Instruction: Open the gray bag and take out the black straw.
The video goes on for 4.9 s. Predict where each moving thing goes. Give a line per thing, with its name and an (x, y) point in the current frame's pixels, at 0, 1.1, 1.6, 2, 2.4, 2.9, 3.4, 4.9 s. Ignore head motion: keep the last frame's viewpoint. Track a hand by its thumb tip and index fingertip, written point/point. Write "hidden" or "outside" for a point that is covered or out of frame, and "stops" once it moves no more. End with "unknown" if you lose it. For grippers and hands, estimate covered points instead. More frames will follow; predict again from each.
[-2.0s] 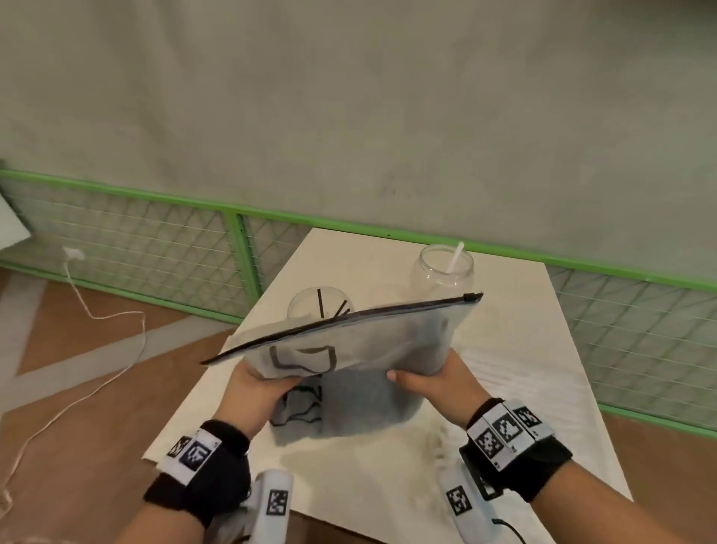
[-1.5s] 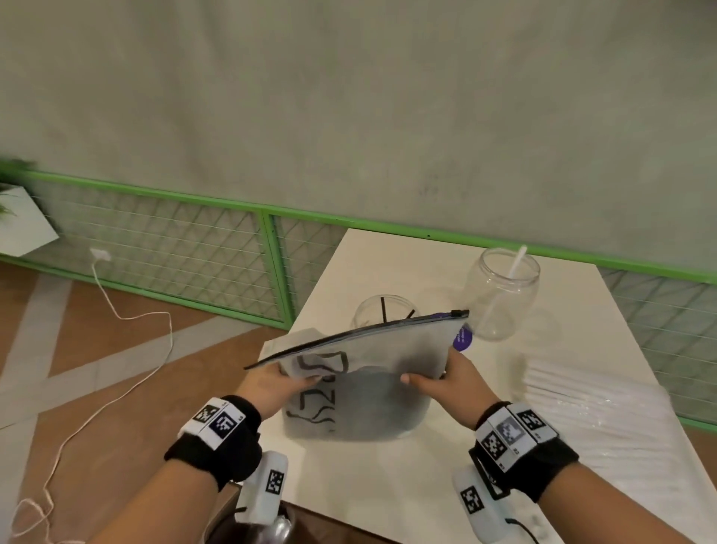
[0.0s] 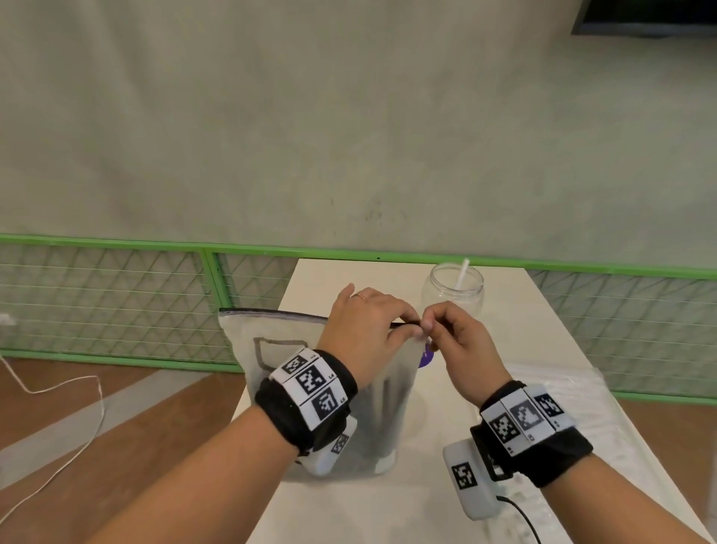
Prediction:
translucent gray zip bag: (353, 402) (345, 398) (343, 410) (350, 422) (352, 427) (349, 430) (358, 429) (341, 441)
large bundle of black straws: hidden (353, 421) (362, 422) (338, 379) (342, 396) (344, 400) (357, 405) (341, 417)
left hand: (421, 323)/(418, 319) (304, 346)/(297, 324) (308, 352)/(321, 348) (286, 403)/(304, 396) (304, 448)/(317, 421) (312, 447)/(326, 439) (353, 450)/(356, 423) (321, 437)/(303, 350)
right hand: (428, 324)/(423, 328) (450, 319)/(445, 324) (403, 360)/(398, 354) (397, 410)/(389, 376) (416, 406)/(412, 397) (404, 440)/(403, 422) (399, 427)/(391, 411) (372, 441)/(371, 411)

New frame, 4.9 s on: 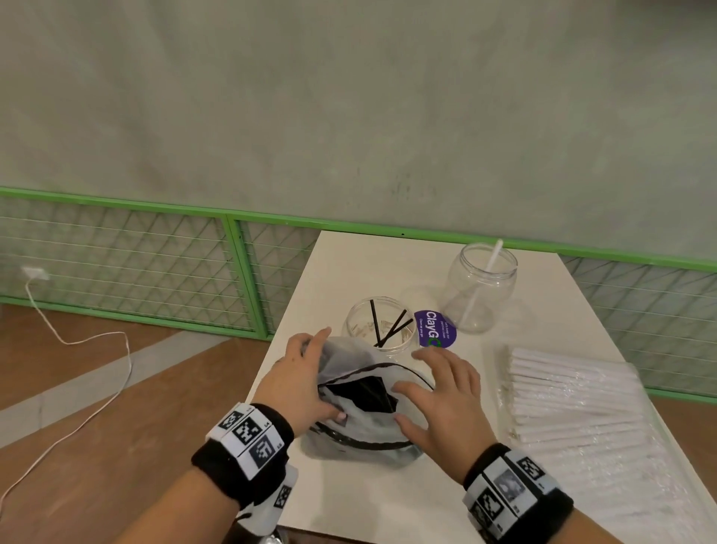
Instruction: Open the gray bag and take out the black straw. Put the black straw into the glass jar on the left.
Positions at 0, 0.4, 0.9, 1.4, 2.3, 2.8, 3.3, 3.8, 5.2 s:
translucent gray zip bag: (364, 417) (352, 420) (347, 439) (354, 436) (365, 441) (359, 435) (362, 444) stops
large bundle of black straws: (365, 394) (370, 395) (364, 409) (372, 399) (360, 403) (360, 392) (359, 403) (364, 403) (359, 392)
left hand: (343, 411)/(328, 323) (332, 392)/(337, 337) (334, 405)/(339, 372) (355, 397)/(349, 339) (346, 358)/(344, 366) (315, 371)/(328, 369) (344, 366)/(339, 374) (336, 372)/(339, 375) (339, 449)/(318, 425)
right hand: (396, 420)/(396, 390) (358, 434)/(384, 349) (352, 440)/(360, 367) (363, 422)/(373, 378) (375, 425)/(384, 390) (381, 407)/(389, 380) (384, 411)/(388, 384) (391, 409)/(396, 380) (387, 393)/(396, 370)

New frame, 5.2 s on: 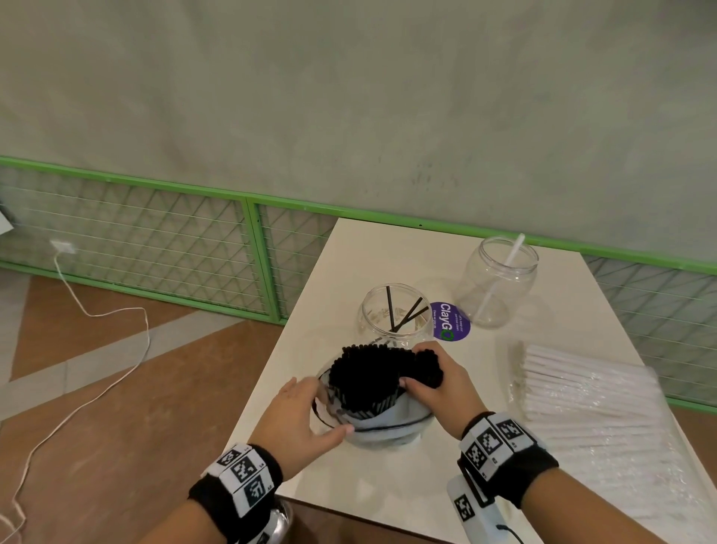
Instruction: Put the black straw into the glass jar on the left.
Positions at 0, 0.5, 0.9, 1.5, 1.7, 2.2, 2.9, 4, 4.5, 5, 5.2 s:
translucent gray zip bag: (376, 424) (384, 420) (356, 417) (352, 426) (356, 431) (353, 431) (358, 429) (360, 432) (359, 430) (359, 428) (357, 434)
large bundle of black straws: (372, 376) (381, 368) (356, 364) (370, 368) (378, 373) (374, 380) (357, 384) (356, 380) stops
handful of black straws: hidden hidden hidden hidden hidden hidden (397, 374) (388, 366) (409, 364) (399, 356) (387, 361)
left hand: (350, 428)/(331, 405) (382, 399)/(354, 332) (350, 393)/(330, 350) (369, 391)/(353, 312) (370, 389)/(358, 321) (378, 394)/(374, 333) (369, 371)/(366, 357) (380, 393)/(373, 334) (363, 375)/(359, 359) (370, 380)/(361, 348) (374, 384)/(366, 336)
right hand: (400, 379)/(410, 357) (404, 402)/(410, 355) (372, 401)/(380, 354) (372, 422)/(379, 376) (382, 427)/(390, 388) (380, 411)/(382, 383) (368, 380)/(379, 374) (363, 373)/(367, 361) (388, 354)/(397, 353) (381, 340)/(392, 342) (365, 349)/(370, 346)

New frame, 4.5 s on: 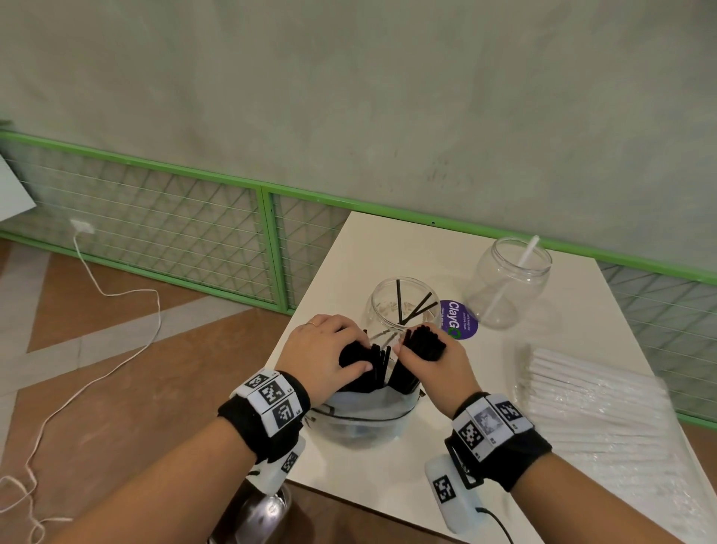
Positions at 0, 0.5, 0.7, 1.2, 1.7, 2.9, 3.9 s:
handful of black straws: (416, 357) (406, 348) (394, 352) (420, 343) (415, 355) (418, 350) (488, 242)
left hand: (370, 364)/(366, 349) (377, 369)/(368, 338) (380, 373)/(375, 327) (374, 366)/(372, 336) stops
right hand: (395, 346)/(404, 345) (389, 331)/(399, 334) (372, 339)/(378, 336) (398, 319)/(415, 311) (392, 349)/(395, 351) (390, 339)/(391, 326) (468, 215)/(461, 224)

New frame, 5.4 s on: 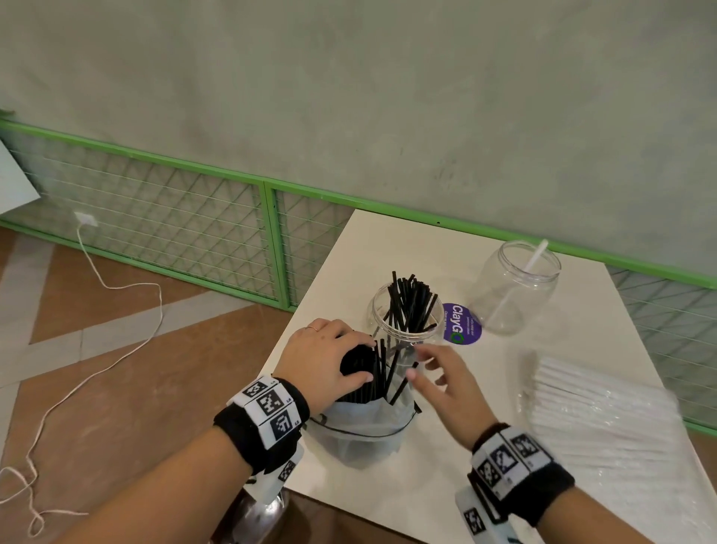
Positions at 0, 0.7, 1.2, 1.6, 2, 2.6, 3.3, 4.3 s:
translucent gray zip bag: (361, 430) (349, 438) (354, 432) (357, 431) (357, 432) (357, 427) stops
large bundle of black straws: (364, 374) (348, 377) (350, 375) (353, 375) (356, 374) (359, 371) (354, 370) (354, 367)
handful of black straws: hidden (380, 375) (409, 362) (411, 363) (414, 359) (472, 260) hidden hidden
left hand: (371, 374)/(373, 344) (369, 378)/(369, 332) (361, 371)/(359, 351) (368, 375)/(363, 351) (372, 378)/(358, 307) (370, 369)/(365, 316) stops
right hand: (411, 372)/(411, 346) (354, 386)/(362, 378) (393, 346)/(393, 348) (394, 341)/(393, 345) (395, 330)/(400, 334) (476, 210)/(482, 213) (431, 300)/(431, 301) (416, 274)/(430, 254)

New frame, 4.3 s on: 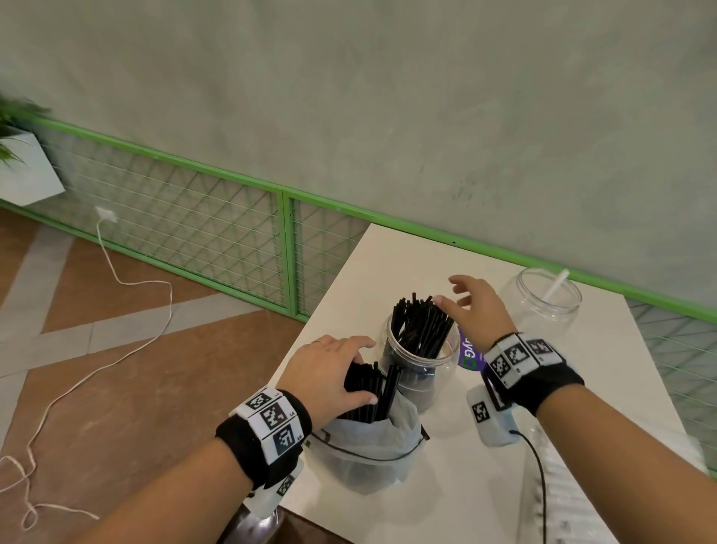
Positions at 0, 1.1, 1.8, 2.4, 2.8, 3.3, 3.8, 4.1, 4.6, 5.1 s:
translucent gray zip bag: (367, 450) (366, 448) (367, 447) (353, 457) (351, 458) (360, 453) (364, 452) stops
handful of black straws: hidden hidden hidden hidden (391, 394) (414, 388) (489, 308) (453, 307) hidden hidden
left hand: (381, 391)/(376, 337) (379, 389)/(375, 333) (382, 386)/(379, 336) (377, 390)/(378, 343) (370, 392)/(374, 363) (375, 389)/(374, 365) (377, 390)/(375, 361) stops
right hand: (435, 298)/(449, 278) (392, 325)/(388, 306) (443, 304)/(445, 278) (359, 412)/(379, 355) (363, 406)/(372, 389) (395, 377)/(394, 383) (489, 268)/(485, 274) (451, 271)/(447, 274) (435, 311)/(444, 291) (387, 328)/(398, 288)

